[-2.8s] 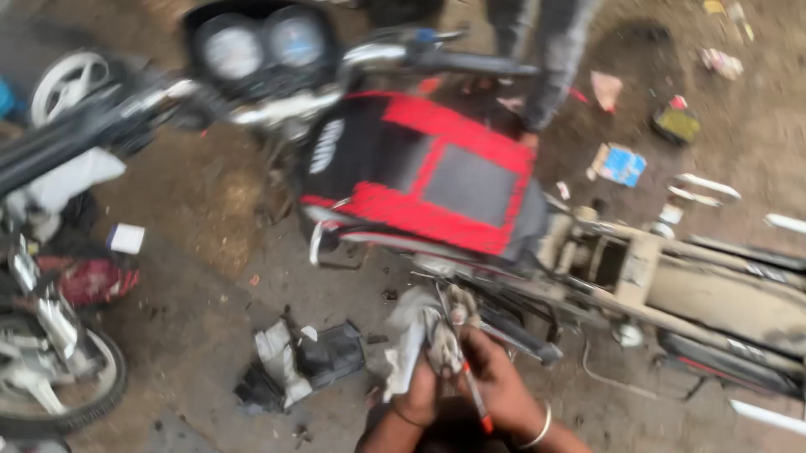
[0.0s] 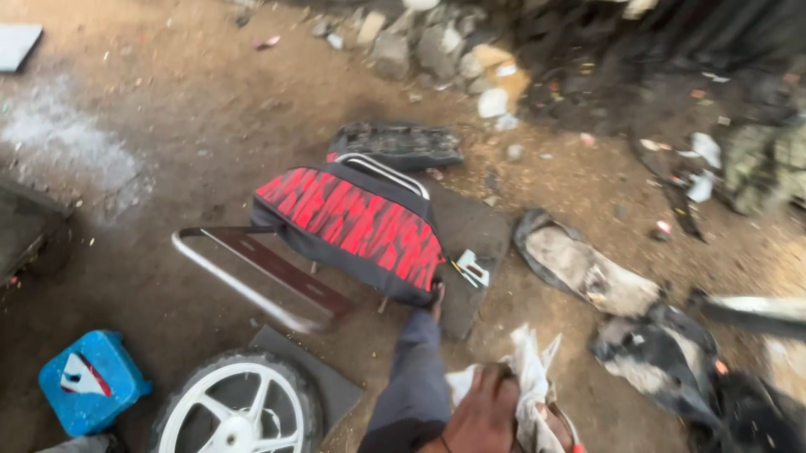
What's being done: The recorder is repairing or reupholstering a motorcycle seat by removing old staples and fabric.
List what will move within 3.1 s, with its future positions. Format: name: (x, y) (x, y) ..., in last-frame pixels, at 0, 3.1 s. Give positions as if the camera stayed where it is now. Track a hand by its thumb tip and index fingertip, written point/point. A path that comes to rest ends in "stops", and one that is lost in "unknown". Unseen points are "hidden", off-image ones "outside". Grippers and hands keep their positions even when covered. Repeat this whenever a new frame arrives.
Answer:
red and black patterned motorcycle seat: (350, 229) (424, 234)
white rag: (529, 384) (487, 217)
left hand: (507, 404)/(511, 378) (481, 225)/(482, 232)
right hand: (536, 434)/(538, 425) (412, 185)/(408, 196)

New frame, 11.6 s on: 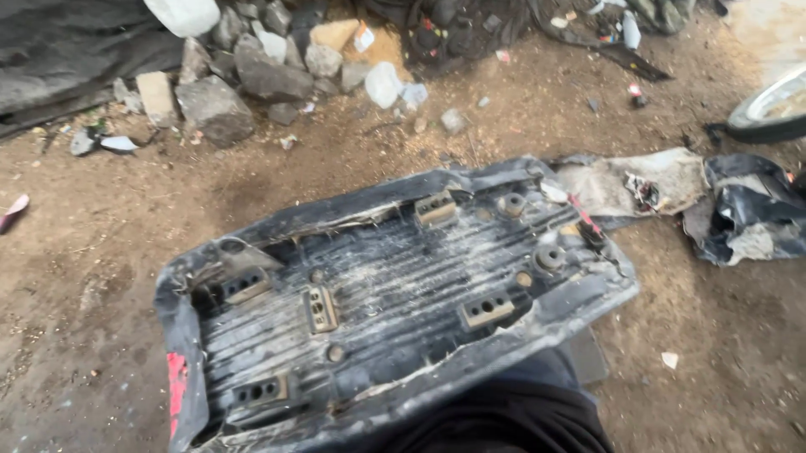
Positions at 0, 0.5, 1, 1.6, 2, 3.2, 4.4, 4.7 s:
worn motorcycle seat with black plastic base: (390, 299) (390, 299) (390, 299) (390, 299) (390, 299) (403, 302) (412, 302) (402, 296)
yellow and green screwdriver: hidden (651, 322) (501, 411) (483, 416) (474, 418) (598, 405) outside (601, 431)
right hand: (591, 383)/(583, 363) (629, 355)/(634, 339) unknown

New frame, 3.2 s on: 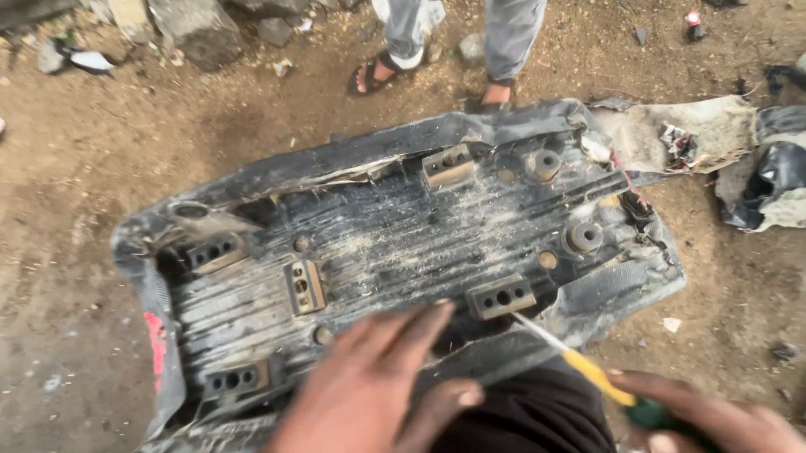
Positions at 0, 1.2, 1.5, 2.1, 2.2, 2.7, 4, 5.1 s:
worn motorcycle seat with black plastic base: (397, 271) (412, 256) (401, 250) (395, 236) (391, 236) (376, 233) (385, 234) (377, 228)
yellow and green screwdriver: (604, 381) (624, 417) (599, 399) (561, 343) (558, 360) (582, 379) (558, 373) (532, 358)
left hand: (460, 371)/(443, 312) (462, 393)/(473, 364) (462, 378)/(465, 347) (445, 358)/(467, 324) (444, 355)/(463, 318) (451, 350)/(464, 318) (447, 335)/(451, 298) (428, 302)/(429, 270)
right hand: (641, 434)/(619, 382) (642, 426)/(666, 433) (714, 442)/(702, 409) (614, 372)/(586, 357) (616, 417)/(582, 384) (633, 418)/(620, 393) (629, 422)/(583, 386) (591, 423)/(557, 384)

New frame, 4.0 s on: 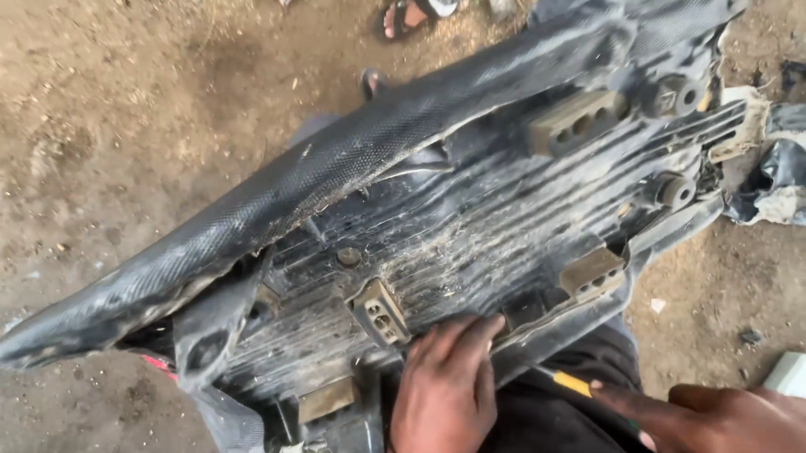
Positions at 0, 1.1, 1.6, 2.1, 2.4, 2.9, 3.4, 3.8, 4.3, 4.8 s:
worn motorcycle seat with black plastic base: (422, 233) (417, 229) (410, 235) (423, 230) (409, 218) (401, 220) (409, 219) (412, 217) (408, 210) (401, 215)
yellow and green screwdriver: (576, 385) (556, 372) (568, 384) (571, 383) (567, 361) (522, 383) (525, 371) (531, 380) (515, 361) (515, 358)
left hand: (484, 358)/(494, 318) (472, 325)/(476, 284) (467, 324)/(455, 279) (462, 322)/(453, 281) (462, 318)/(444, 275) (448, 313)/(430, 277) (447, 309)/(440, 274) (445, 306)/(438, 273) (442, 304)/(443, 271) (436, 295)/(432, 257)
right hand: (650, 446)/(602, 403) (620, 452)/(580, 402) (611, 432)/(592, 394) (627, 450)/(590, 399) (622, 421)/(585, 373) (585, 432)/(560, 396) (597, 424)/(549, 383) (600, 442)/(552, 393) (607, 413)/(570, 399) (574, 427)/(537, 377)

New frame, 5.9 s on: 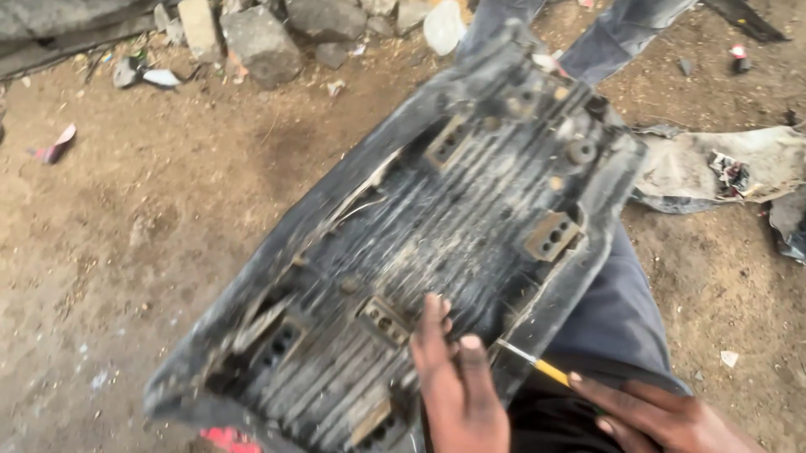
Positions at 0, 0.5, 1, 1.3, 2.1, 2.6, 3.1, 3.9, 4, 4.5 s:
worn motorcycle seat with black plastic base: (416, 264) (388, 289) (411, 294) (412, 302) (397, 293) (399, 290) (392, 289) (379, 321) (379, 320) (394, 300)
yellow and green screwdriver: (555, 374) (550, 364) (605, 450) (554, 430) (616, 392) (582, 417) (586, 428) (588, 429) (581, 424) (607, 441)
left hand: (458, 341)/(423, 304) (220, 325)/(201, 280) (273, 394)/(226, 332) (265, 402)/(227, 341) (268, 393)/(207, 360) (271, 401)/(220, 348) (255, 380)/(209, 343) (274, 354)/(211, 343) (277, 353)/(214, 340) (281, 342)/(223, 332)
right hand: (608, 435)/(581, 392) (631, 431)/(593, 392) outside outside/(584, 451) outside/(642, 412) outside/(615, 431) outside/(630, 426) outside/(628, 450) outside/(624, 443) outside/(658, 438)

